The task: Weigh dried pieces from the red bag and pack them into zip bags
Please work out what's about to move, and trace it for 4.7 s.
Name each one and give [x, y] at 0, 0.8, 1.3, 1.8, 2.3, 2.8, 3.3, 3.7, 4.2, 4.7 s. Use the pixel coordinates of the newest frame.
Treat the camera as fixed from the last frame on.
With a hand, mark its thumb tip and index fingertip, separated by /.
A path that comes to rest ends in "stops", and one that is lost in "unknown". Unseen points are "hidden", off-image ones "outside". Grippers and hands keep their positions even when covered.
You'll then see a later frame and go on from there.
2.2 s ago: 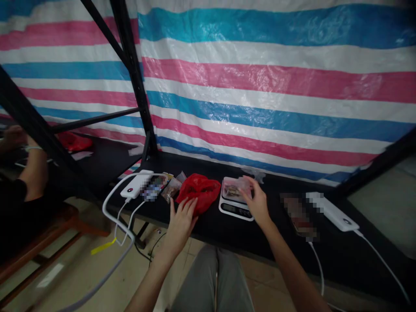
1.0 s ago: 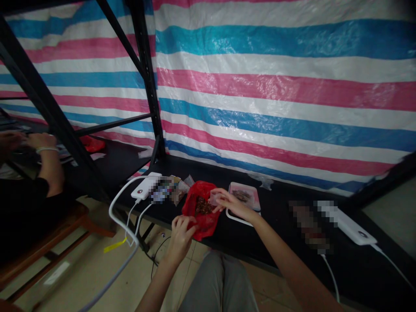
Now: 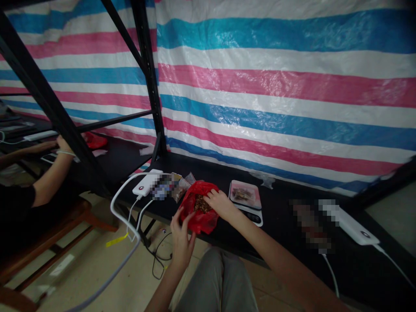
red plastic bag of dried pieces: [200, 207] [204, 199] [202, 200] stops
small clear plastic cup: [207, 200] [207, 204] [208, 199] [264, 194] [274, 203] [274, 202] [265, 181] [261, 178] [270, 180] [275, 204]
clear zip bag: [243, 193] [243, 193] [243, 193] [243, 193] [248, 194] [251, 190] [252, 189] [251, 191] [246, 189] [250, 193]
left hand: [193, 227]/[193, 213] [200, 215]/[196, 199] [196, 216]/[191, 202] [208, 232]/[217, 222] [256, 203]/[255, 185] [255, 185]/[250, 175] [251, 184]/[251, 177] [253, 188]/[251, 181] [252, 194]/[252, 183] [255, 200]/[255, 183]
right hand: [209, 202]/[204, 200] [210, 205]/[203, 198] [205, 203]/[203, 194] [257, 196]/[257, 187] [269, 204]/[271, 198] [268, 204]/[270, 197] [261, 187]/[259, 176] [262, 184]/[253, 176] [269, 185]/[269, 175] [270, 205]/[273, 199]

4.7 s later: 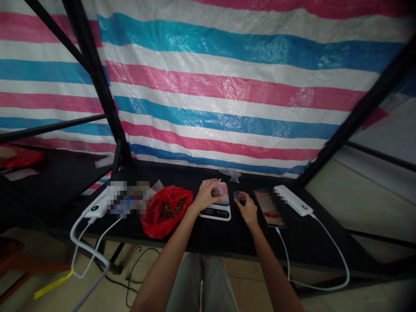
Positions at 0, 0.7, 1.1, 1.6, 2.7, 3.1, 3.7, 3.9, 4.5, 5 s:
clear zip bag: [217, 192] [212, 193] [212, 193] [212, 193] [202, 209] [201, 212] [199, 217] [203, 220] [205, 221] [204, 217]
left hand: [222, 197]/[221, 181] [200, 207]/[204, 207] [199, 207]/[203, 207] [196, 205]/[195, 197] [211, 217]/[210, 203] [207, 229]/[206, 204] [196, 201]/[195, 206] [198, 203]/[198, 206] [198, 205]/[200, 209] [200, 204]/[200, 205]
right hand: [237, 199]/[239, 193] [244, 202]/[239, 197] [237, 198]/[236, 195] [218, 191]/[219, 193] [210, 198]/[209, 199] [211, 202]/[210, 203] [209, 204]/[209, 205] [211, 208]/[211, 208] [213, 210]/[212, 211] [211, 205]/[210, 206]

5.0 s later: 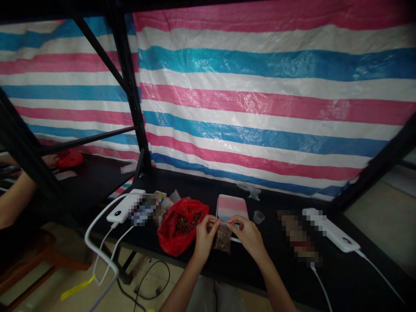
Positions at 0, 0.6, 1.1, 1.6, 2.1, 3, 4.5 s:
clear zip bag: [224, 237] [223, 244] [221, 242] [220, 239] [221, 238] [222, 247] [179, 193]
left hand: [218, 222]/[218, 221] [221, 227]/[222, 228] [219, 226]/[220, 227] [216, 224]/[218, 225] [219, 226]/[218, 225] [224, 232]/[222, 230] [181, 179]/[183, 173]
right hand: [230, 224]/[229, 224] [230, 228]/[227, 229] [225, 227]/[224, 228] [223, 225]/[222, 224] [227, 227]/[226, 227] [228, 233]/[226, 232] [250, 187]/[247, 184]

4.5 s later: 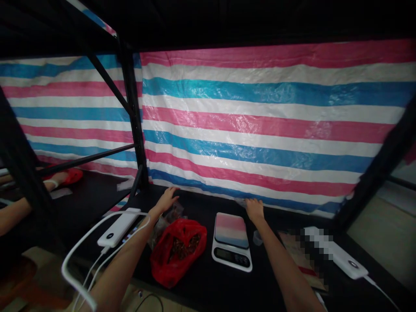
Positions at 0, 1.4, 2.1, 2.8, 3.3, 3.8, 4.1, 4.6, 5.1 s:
clear zip bag: [244, 203] [219, 237] [216, 219] [218, 223] [224, 227] [217, 226] [218, 228] [222, 231] [225, 251]
left hand: [178, 196]/[181, 190] [210, 239]/[208, 247] [223, 238]/[221, 245] [224, 243]/[215, 230] [221, 247]/[220, 237] [219, 246]/[216, 236] [217, 246]/[214, 238] [221, 257]/[218, 244] [227, 255]/[226, 244]
right hand: [248, 205]/[245, 201] [229, 237]/[227, 236] [225, 232]/[223, 234] [226, 233]/[226, 233] [234, 227]/[237, 212] [222, 245]/[223, 238] [225, 243]/[228, 244] [232, 249]/[234, 249] [239, 270]/[241, 272]

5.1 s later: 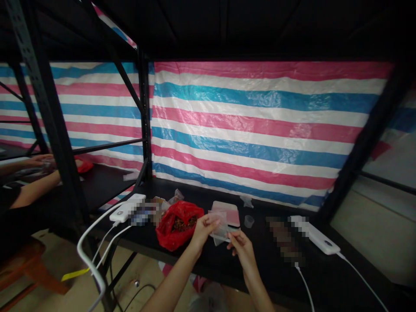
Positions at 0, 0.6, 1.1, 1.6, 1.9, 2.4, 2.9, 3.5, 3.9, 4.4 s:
red plastic bag of dried pieces: [179, 225] [179, 225] [179, 225] [179, 225] [179, 225] [179, 225] [180, 227] [194, 209] stops
small clear plastic cup: [249, 221] hidden hidden hidden hidden hidden [249, 222] [250, 215] [188, 207] [196, 206]
clear zip bag: [219, 227] [221, 226] [221, 241] [221, 239] [223, 228] [223, 208] [224, 213] stops
left hand: [220, 222]/[220, 218] [228, 244]/[225, 224] [229, 260]/[231, 230] [225, 256]/[233, 237] [230, 247]/[233, 228] [225, 217]/[221, 192] [161, 234]/[159, 223] [182, 208]/[183, 199] [177, 214]/[181, 199] [182, 207]/[180, 201]
right hand: [229, 234]/[231, 239] [229, 231]/[220, 225] [229, 249]/[226, 252] [225, 261]/[220, 251] [224, 250]/[218, 243] [229, 211]/[227, 210] [248, 223]/[254, 212] [246, 214]/[253, 211] [190, 211]/[187, 205] [200, 202]/[197, 201]

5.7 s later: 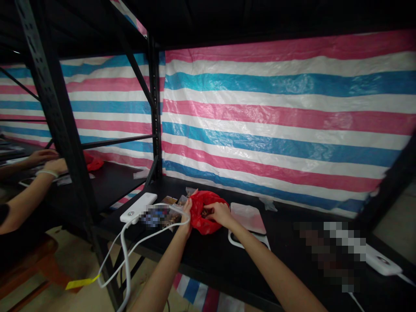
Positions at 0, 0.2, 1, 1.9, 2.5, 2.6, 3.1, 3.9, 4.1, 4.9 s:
small clear plastic cup: [207, 212] [207, 211] [276, 206] [278, 204] [267, 190] [267, 191] [264, 194] [274, 185] [278, 190] [210, 204]
clear zip bag: [247, 216] [247, 216] [255, 217] [251, 204] [254, 205] [253, 205] [254, 206] [251, 211] [251, 215] [247, 213]
left hand: [193, 198]/[197, 191] [189, 198]/[194, 194] [264, 208]/[246, 196] [259, 203]/[255, 191] [262, 203]/[260, 195] [262, 204]/[260, 195] [262, 203]/[259, 196] [258, 215]/[258, 204] [261, 222]/[259, 199] [194, 211]/[194, 196]
right hand: [207, 218]/[202, 210] [207, 217]/[204, 208] [272, 207]/[273, 200] [273, 205]/[275, 197] [267, 195]/[264, 185] [267, 196]/[263, 186] [265, 196]/[259, 188] [277, 189]/[269, 179] [282, 195]/[277, 184] [209, 210]/[209, 202]

